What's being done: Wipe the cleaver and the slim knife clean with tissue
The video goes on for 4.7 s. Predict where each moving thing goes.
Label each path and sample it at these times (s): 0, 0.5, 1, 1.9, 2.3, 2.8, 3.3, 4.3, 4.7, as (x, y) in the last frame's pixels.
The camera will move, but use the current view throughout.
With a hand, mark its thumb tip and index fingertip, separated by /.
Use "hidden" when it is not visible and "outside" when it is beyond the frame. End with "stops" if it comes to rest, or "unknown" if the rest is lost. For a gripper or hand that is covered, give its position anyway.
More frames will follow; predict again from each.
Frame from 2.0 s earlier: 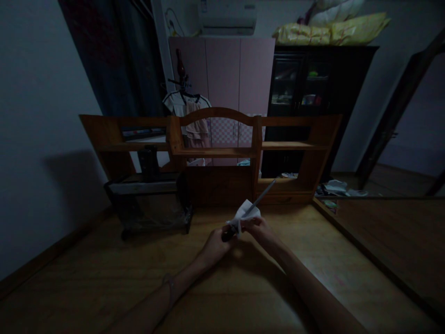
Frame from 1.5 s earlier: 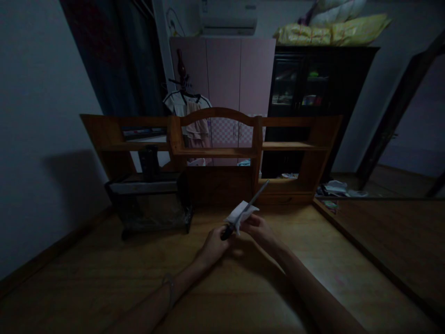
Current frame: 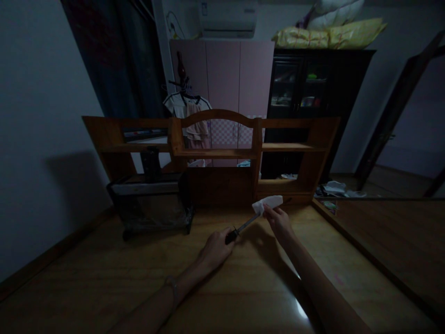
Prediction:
white tissue: (267, 204) (247, 214) (262, 206) (267, 209) (266, 210) (275, 208) (276, 209) (243, 219) (242, 220)
right hand: (265, 205)/(263, 203) (244, 220)/(244, 221) (264, 207)/(266, 207) (271, 205)/(268, 213) (270, 206)/(268, 208) (280, 205)/(279, 204) (284, 206)/(283, 205) (247, 219)/(244, 221) (245, 232)/(243, 228)

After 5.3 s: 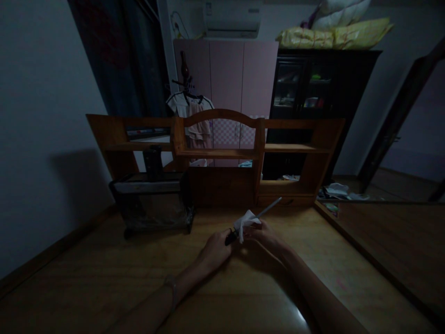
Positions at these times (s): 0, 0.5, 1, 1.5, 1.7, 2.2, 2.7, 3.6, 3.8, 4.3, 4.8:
white tissue: (246, 222) (246, 221) (246, 221) (251, 221) (250, 221) (253, 218) (251, 218) (253, 212) (249, 215) stops
left hand: (236, 241)/(238, 239) (235, 239)/(237, 237) (234, 239)/(237, 236) (238, 236)/(241, 227) (235, 237)/(239, 225) (239, 237)/(241, 230) (239, 237)/(239, 231) (239, 236)/(239, 235) stops
right hand: (246, 230)/(244, 228) (245, 229)/(243, 226) (245, 231)/(244, 228) (248, 228)/(246, 224) (248, 228)/(245, 224) (249, 225)/(248, 224) (249, 226)/(246, 223) (256, 215)/(252, 214) (249, 224)/(246, 222) stops

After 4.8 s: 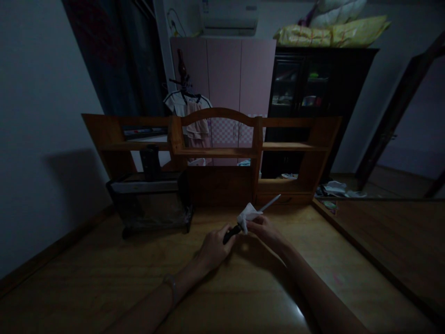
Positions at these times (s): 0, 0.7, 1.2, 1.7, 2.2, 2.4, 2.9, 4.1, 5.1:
right hand: (246, 223)/(243, 223) (245, 222)/(244, 222) (246, 222)/(246, 221) (246, 221)/(245, 220) (248, 221)/(247, 220) (248, 222)/(247, 221) (250, 214)/(248, 217) (247, 222)/(245, 219) (245, 222)/(244, 219)

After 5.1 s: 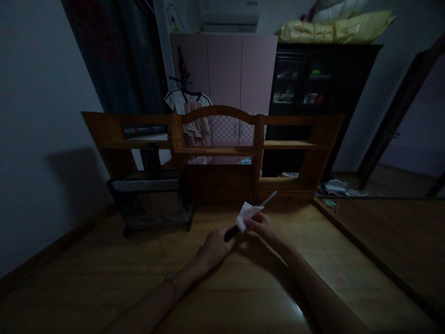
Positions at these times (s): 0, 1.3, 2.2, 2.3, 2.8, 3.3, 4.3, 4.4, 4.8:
right hand: (245, 221)/(244, 218) (246, 225)/(245, 221) (246, 226)/(246, 220) (246, 226)/(246, 220) (246, 229)/(244, 222) (246, 231)/(244, 224) (245, 223)/(244, 222) stops

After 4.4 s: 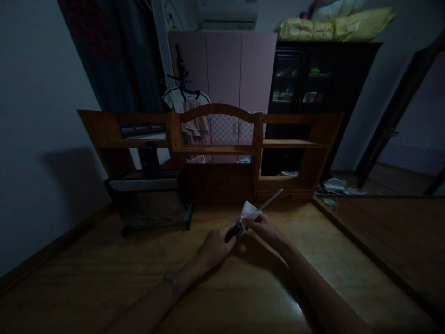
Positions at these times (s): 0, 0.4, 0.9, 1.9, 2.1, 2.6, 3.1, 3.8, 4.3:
right hand: (244, 222)/(244, 221) (245, 221)/(245, 222) (251, 212)/(250, 216) (251, 215)/(249, 217) (246, 222)/(246, 219) (246, 221)/(246, 221) (249, 219)/(248, 217) stops

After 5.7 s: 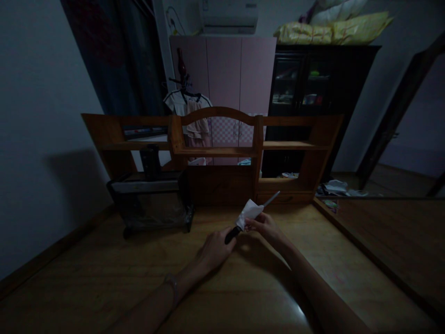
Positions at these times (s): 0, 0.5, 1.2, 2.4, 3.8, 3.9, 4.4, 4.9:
white tissue: (250, 212) (250, 212) (250, 211) (265, 204) (268, 197) (265, 199) (254, 205) (252, 207)
right hand: (248, 220)/(246, 219) (248, 221)/(246, 219) (249, 218)/(247, 217) (266, 203)/(266, 209) (275, 200)/(271, 201) (271, 201)/(267, 201) (255, 212)/(254, 209) (248, 221)/(247, 213)

